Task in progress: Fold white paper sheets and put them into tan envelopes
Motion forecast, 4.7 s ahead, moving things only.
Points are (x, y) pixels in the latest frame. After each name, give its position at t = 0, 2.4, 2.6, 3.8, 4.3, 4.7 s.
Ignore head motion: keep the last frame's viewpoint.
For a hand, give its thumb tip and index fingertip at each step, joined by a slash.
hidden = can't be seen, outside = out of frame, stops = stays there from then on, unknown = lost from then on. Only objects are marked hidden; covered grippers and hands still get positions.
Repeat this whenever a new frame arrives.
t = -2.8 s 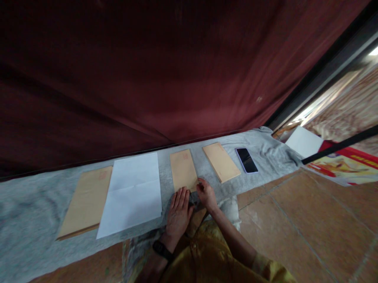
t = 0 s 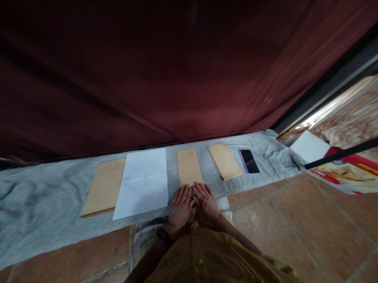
tan envelope: (189, 167) (191, 174) (194, 172) (235, 148) (224, 159) (224, 160)
left hand: (191, 201)/(192, 188) (191, 187)/(189, 186) (193, 187)/(191, 185) (194, 190)/(192, 188) stops
right hand: (196, 198)/(192, 188) (204, 188)/(205, 192) (203, 190)/(203, 191) (243, 166)/(239, 165) (235, 176)/(229, 168) (235, 178)/(231, 169)

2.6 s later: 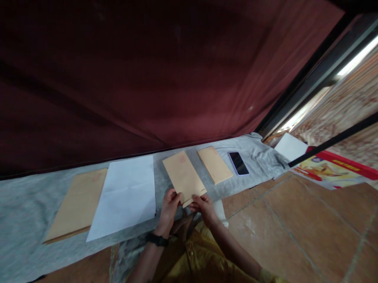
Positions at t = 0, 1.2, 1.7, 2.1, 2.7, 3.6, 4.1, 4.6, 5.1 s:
tan envelope: (184, 177) (223, 150) (215, 163) (214, 164) (214, 163) (215, 164) (214, 164) stops
left hand: (183, 193)/(181, 191) (183, 196)/(183, 194) (182, 196)/(182, 194) (182, 196)/(182, 194) (182, 196)/(181, 194) (187, 197)/(186, 196) (210, 194)/(213, 183) (217, 186)/(218, 176) (216, 182)/(215, 175)
right hand: (194, 195)/(194, 197) (233, 167)/(229, 166) (226, 179)/(220, 171) (226, 181)/(221, 172) (225, 181)/(222, 173) (222, 183)/(220, 173) (228, 180)/(230, 170) (231, 176)/(229, 170) (230, 174)/(228, 169)

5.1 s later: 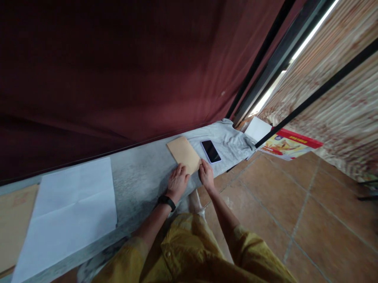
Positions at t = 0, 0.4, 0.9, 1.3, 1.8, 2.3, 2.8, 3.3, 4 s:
left hand: (187, 175)/(187, 168) (188, 175)/(187, 168) (187, 176)/(186, 167) (186, 177)/(187, 168) (187, 177)/(190, 170) (188, 177)/(192, 174) (187, 177)/(192, 175) (164, 193)/(167, 185) (53, 255)/(19, 261)
right hand: (202, 165)/(200, 159) (201, 165)/(200, 159) (202, 167)/(201, 161) (203, 167)/(201, 160) (203, 167)/(202, 160) (204, 167)/(202, 160) (204, 168)/(202, 161) (206, 171)/(207, 161) (125, 228)/(119, 221)

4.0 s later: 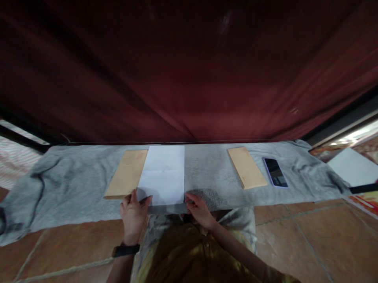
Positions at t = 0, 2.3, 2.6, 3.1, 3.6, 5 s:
creased white paper sheet: (163, 174) (161, 170) (188, 177) (205, 184) (209, 174) (208, 183)
left hand: (148, 197)/(135, 190) (136, 195)/(129, 198) (167, 195)/(162, 193) (180, 195)/(178, 192) (192, 176)/(188, 175) (190, 197)/(197, 189)
right hand: (187, 204)/(184, 196) (186, 187)/(186, 188) (214, 177)/(206, 181) (223, 179)/(222, 178) (232, 173)/(229, 170) (230, 189)/(225, 185)

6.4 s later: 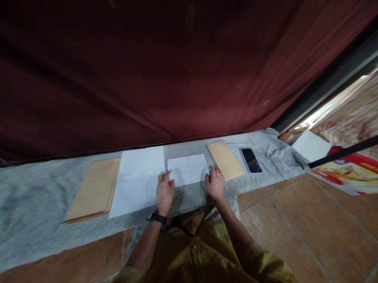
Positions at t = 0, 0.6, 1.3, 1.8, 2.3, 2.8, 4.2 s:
left hand: (172, 181)/(171, 172) (194, 188)/(191, 175) (186, 185)/(182, 172) (181, 183)/(178, 171) (189, 169)/(181, 160) (184, 170)/(178, 162) (183, 189)/(177, 177)
right hand: (208, 175)/(210, 168) (206, 177)/(206, 168) (190, 180)/(189, 169) unknown

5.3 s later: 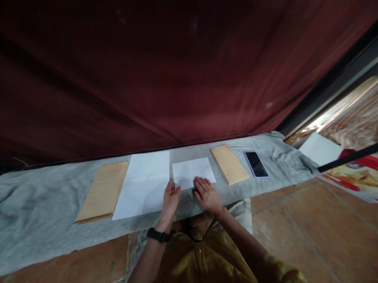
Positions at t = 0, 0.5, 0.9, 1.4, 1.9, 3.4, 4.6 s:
creased white paper sheet: (194, 173) (196, 169) (193, 164) (193, 173) stops
left hand: (179, 187)/(175, 181) (187, 182)/(186, 184) (177, 181)/(172, 177) (178, 185)/(173, 173) (176, 185)/(174, 173) (198, 180)/(197, 173) (195, 177)/(195, 169)
right hand: (195, 193)/(193, 182) (197, 185)/(193, 177) (205, 171)/(203, 171) (201, 187)/(197, 188) (198, 192)/(193, 183) stops

